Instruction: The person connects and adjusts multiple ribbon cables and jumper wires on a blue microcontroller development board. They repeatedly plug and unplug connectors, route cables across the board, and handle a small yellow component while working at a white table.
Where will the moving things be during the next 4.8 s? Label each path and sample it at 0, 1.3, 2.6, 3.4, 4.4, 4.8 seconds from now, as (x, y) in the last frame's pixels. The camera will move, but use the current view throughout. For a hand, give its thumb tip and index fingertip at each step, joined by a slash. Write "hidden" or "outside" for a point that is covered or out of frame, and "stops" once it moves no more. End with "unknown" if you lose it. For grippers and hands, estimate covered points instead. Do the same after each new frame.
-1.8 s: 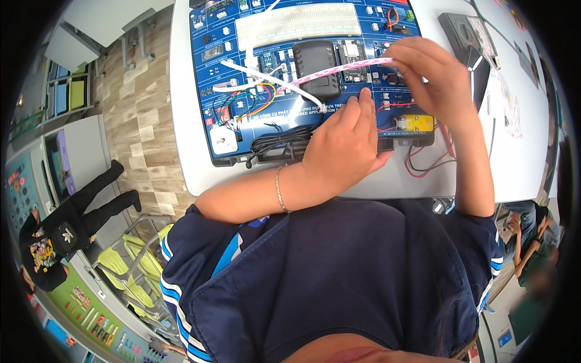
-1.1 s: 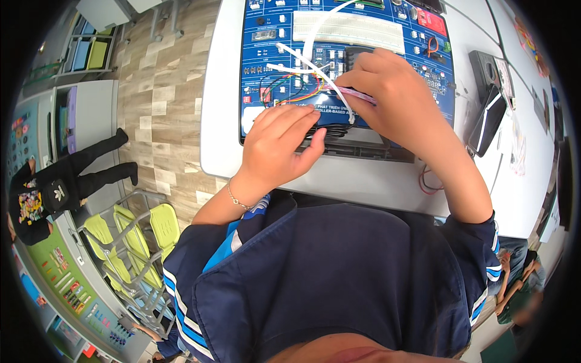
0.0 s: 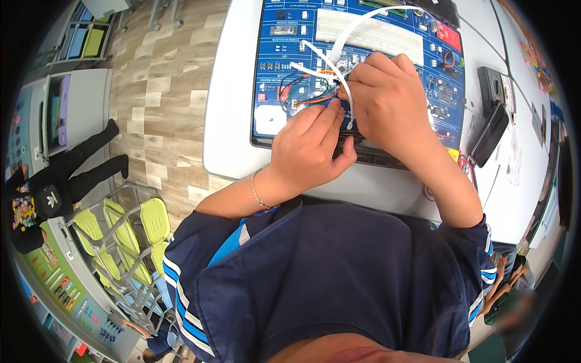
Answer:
pink-patterned white ribbon cable: hidden hidden hidden hidden (376, 69) (380, 102)
narrow white ribbon cable: (338, 73) (350, 81) (277, 61) (298, 75) (310, 59) (319, 50)
white ribbon cable with plugs: (315, 74) (315, 74) (315, 74) (315, 74) (407, 60) (367, 60)
left hand: (345, 138)/(340, 112) (295, 57)/(285, 46) (289, 78)/(291, 58) (294, 75)/(288, 62) (294, 79)/(290, 59) (293, 81)/(292, 52)
right hand: (355, 95)/(357, 96) (312, 44)/(312, 41) (306, 47)/(299, 52) (305, 63)/(304, 55) (385, 25)/(386, 24) (363, 71)/(364, 66)

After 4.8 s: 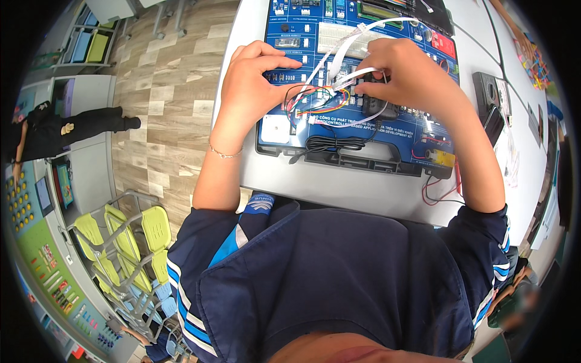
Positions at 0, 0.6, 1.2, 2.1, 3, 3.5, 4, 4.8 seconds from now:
pink-patterned white ribbon cable: (379, 111) (374, 119) (386, 116) outside outside (418, 8) stops
narrow white ribbon cable: (321, 62) (322, 65) (320, 67) (274, 53) (226, 38) (245, 51) outside (409, 12)
white ribbon cable with plugs: (368, 71) (361, 84) (393, 58) outside outside outside outside (382, 113)
left hand: (297, 91)/(297, 63) (306, 89)/(297, 65) (303, 82)/(294, 65) (275, 49)/(276, 51) (217, 28)/(226, 32) (233, 26)/(248, 28) outside (383, 140)/(396, 90)
right hand: (364, 81)/(364, 77) (361, 80)/(364, 77) (368, 87)/(373, 78) outside (418, 2)/(423, 0) outside outside (442, 138)/(442, 129)

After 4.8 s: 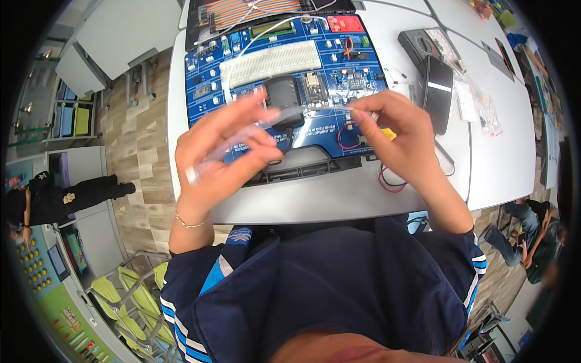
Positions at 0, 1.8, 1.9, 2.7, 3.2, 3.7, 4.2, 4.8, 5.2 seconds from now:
white ribbon cable with plugs: (268, 121) (251, 147) (234, 145) (159, 151) (148, 137) (148, 134) (142, 130) (151, 122) (143, 125)
left hand: (267, 145)/(257, 96) (206, 134)/(202, 127) (188, 125)/(181, 119) (184, 107)/(177, 117) (173, 110)/(175, 99) (180, 108)/(182, 94) (172, 113)/(167, 96) (171, 110)/(173, 96) (176, 110)/(175, 97)
right hand: (360, 115)/(358, 107) (332, 182)/(325, 163) (330, 187)/(322, 166) (362, 180)/(355, 167) (369, 168)/(361, 156) (372, 165)/(364, 154) stops

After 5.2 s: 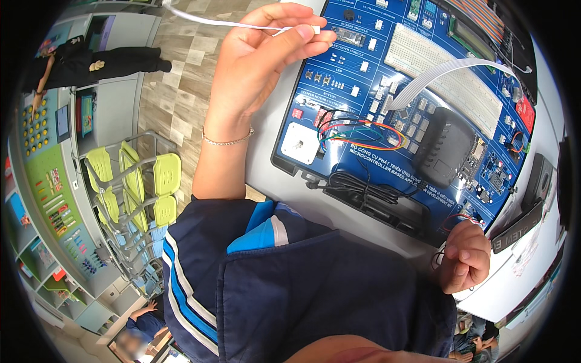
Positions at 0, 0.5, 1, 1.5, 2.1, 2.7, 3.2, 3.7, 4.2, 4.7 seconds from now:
white ribbon cable with plugs: (227, 24) (225, 42) (246, 35) (240, 38) (236, 59) (248, 63) (252, 50) (248, 49) (231, 52) (234, 50)
left hand: (290, 29)/(297, 10) (285, 27)/(293, 11) (299, 34)/(309, 15) (300, 38)/(304, 21) (315, 64)/(313, 46) (327, 75)/(325, 60) (311, 53)/(307, 38) (311, 58)/(303, 40) (312, 58)/(298, 27) (310, 55)/(298, 25)
right hand: (453, 273)/(458, 255) (453, 272)/(457, 255) (450, 273)/(455, 257) (447, 275)/(452, 259) (439, 279)/(447, 264) (434, 274)/(445, 262) (432, 277)/(443, 264) (431, 277)/(442, 263) (432, 276)/(443, 261) (431, 270)/(441, 259)

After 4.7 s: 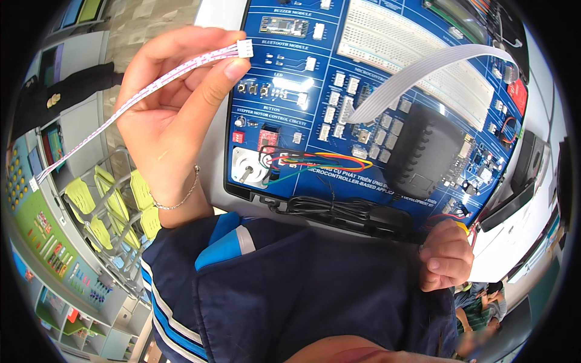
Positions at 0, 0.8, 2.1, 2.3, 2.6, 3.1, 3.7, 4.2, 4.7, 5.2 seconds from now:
white ribbon cable with plugs: (141, 94) (142, 86) (160, 75) (158, 73) (170, 54) (160, 63) (186, 150) (220, 223) (216, 228) (199, 178)
left hand: (235, 67)/(213, 31) (216, 57)/(220, 41) (232, 52)/(237, 38) (240, 39)/(247, 30) (242, 39)/(244, 27) (232, 42)/(235, 29) (277, 91)/(286, 82) (290, 129)/(314, 113) (288, 131)/(310, 120) (287, 102)/(304, 96)
right hand: (414, 274)/(424, 264) (412, 264)/(419, 253) (404, 252)/(410, 247) (404, 244)/(410, 239) (448, 283)/(451, 273) (497, 206)/(496, 189) (498, 217)/(496, 199) (503, 222)/(500, 206) (508, 225)/(503, 208) (502, 220)/(500, 202)

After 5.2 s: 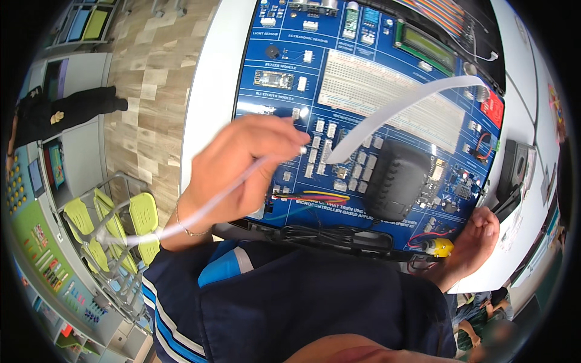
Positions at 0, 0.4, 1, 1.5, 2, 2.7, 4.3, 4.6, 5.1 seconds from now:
white ribbon cable with plugs: (205, 209) outside outside outside outside (251, 35) (353, 96) (344, 97) (349, 93)
left hand: (277, 145)/(291, 140) (322, 11)/(327, 6) (351, 22)/(352, 20) (354, 24)/(359, 16) (349, 25)/(359, 19) (348, 31)/(355, 26) (352, 33)/(348, 26) (356, 34)/(355, 25) (354, 31)/(350, 22)
right hand: (489, 230)/(486, 214) (483, 224)/(481, 210) (480, 227)/(478, 213) (480, 228)/(478, 213) (480, 227)/(478, 212) (479, 225)/(475, 210) (474, 222)/(472, 209) stops

